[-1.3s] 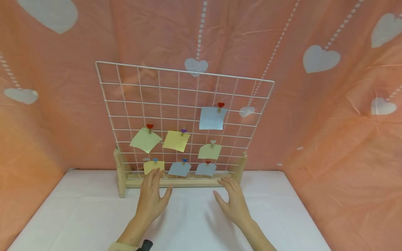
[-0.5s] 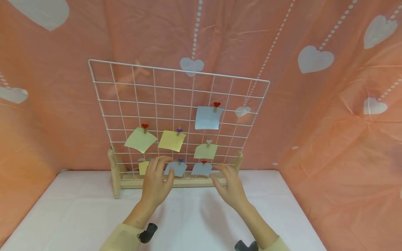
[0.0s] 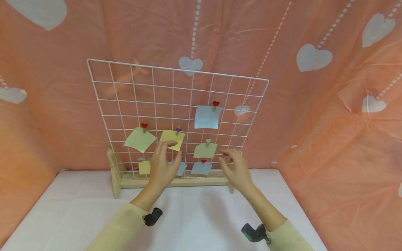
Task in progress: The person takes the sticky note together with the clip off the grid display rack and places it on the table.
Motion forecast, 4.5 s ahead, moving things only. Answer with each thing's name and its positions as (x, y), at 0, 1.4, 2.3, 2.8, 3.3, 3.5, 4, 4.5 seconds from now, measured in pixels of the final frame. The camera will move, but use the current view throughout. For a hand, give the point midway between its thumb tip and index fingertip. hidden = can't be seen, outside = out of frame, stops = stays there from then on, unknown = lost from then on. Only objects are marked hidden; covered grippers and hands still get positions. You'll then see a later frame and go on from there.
light blue sticky note: (207, 117) (207, 117) (207, 117) (208, 118) (208, 119) (209, 120) (204, 125) (205, 133)
red heart wooden clip: (215, 105) (215, 105) (216, 105) (216, 105) (216, 106) (217, 106) (224, 106) (228, 116)
left hand: (177, 148) (188, 128) (193, 119) (195, 120) (195, 122) (195, 123) (190, 129) (192, 136)
right hand: (217, 156) (218, 120) (213, 101) (212, 104) (213, 104) (215, 102) (223, 105) (228, 115)

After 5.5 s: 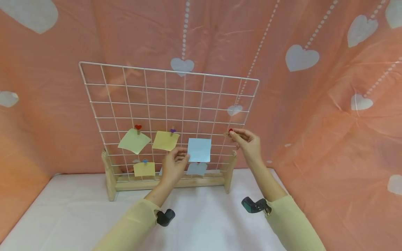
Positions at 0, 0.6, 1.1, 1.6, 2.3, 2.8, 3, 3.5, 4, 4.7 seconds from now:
light blue sticky note: (199, 150) (201, 164) (201, 172) (199, 176) (199, 185) (200, 195) (202, 197) (205, 204) (204, 206) (205, 208)
red heart wooden clip: (229, 132) (234, 145) (229, 160) (227, 168) (228, 181) (230, 191) (230, 193) (230, 200) (235, 203) (236, 204)
left hand: (186, 153) (188, 166) (189, 175) (188, 179) (188, 189) (189, 198) (190, 201) (193, 207) (193, 209) (192, 210)
right hand: (228, 132) (232, 145) (229, 160) (227, 168) (227, 181) (228, 190) (229, 193) (231, 199) (235, 202) (237, 203)

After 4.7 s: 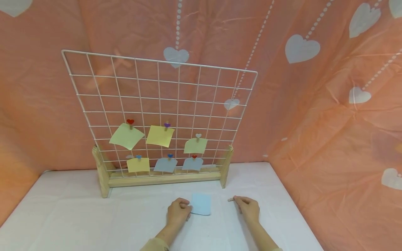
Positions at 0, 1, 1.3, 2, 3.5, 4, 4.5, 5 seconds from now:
left hand: (188, 206) (181, 186) (181, 181) (178, 161) (186, 150) (185, 151) stops
right hand: (233, 198) (227, 175) (228, 167) (221, 152) (196, 137) stops

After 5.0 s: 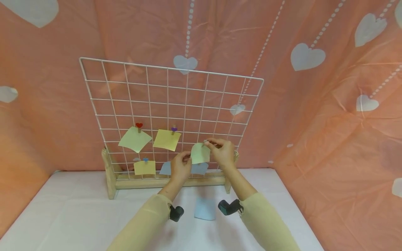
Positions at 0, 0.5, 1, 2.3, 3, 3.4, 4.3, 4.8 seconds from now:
light green sticky note: (200, 153) (198, 157) (195, 163) (186, 183) (182, 192) (180, 197) (180, 204) (180, 207)
white heart wooden clip: (205, 144) (210, 142) (212, 148) (221, 173) (226, 184) (229, 190) (234, 201) (238, 209)
left hand: (189, 157) (187, 159) (183, 165) (176, 186) (171, 195) (171, 198) (171, 206) (172, 210)
right hand: (203, 141) (208, 139) (211, 147) (220, 172) (226, 184) (229, 189) (237, 200) (240, 207)

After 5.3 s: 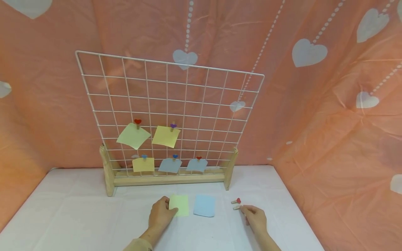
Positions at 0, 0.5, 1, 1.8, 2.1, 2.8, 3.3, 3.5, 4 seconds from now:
left hand: (171, 207) (165, 205) (160, 199) (155, 188) (152, 183) (150, 168) (150, 160) (151, 156) (151, 149)
right hand: (240, 208) (244, 206) (239, 196) (217, 180) (209, 172) (195, 158) (188, 150) (185, 145) (179, 137)

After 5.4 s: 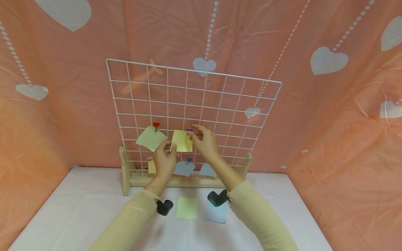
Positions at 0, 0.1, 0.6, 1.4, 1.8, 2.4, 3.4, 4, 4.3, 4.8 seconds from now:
yellow sticky note: (182, 141) (182, 141) (182, 141) (180, 148) (179, 153) (176, 160) (173, 167) (170, 171) (170, 174) (167, 179)
purple heart wooden clip: (189, 131) (189, 131) (189, 131) (197, 133) (204, 137) (209, 146) (220, 156) (226, 163) (230, 167) (236, 174)
left hand: (172, 144) (172, 143) (172, 144) (170, 152) (169, 158) (166, 164) (163, 171) (160, 176) (160, 179) (158, 183)
right hand: (187, 129) (187, 129) (186, 128) (195, 130) (202, 136) (208, 146) (220, 155) (225, 162) (229, 166) (235, 174)

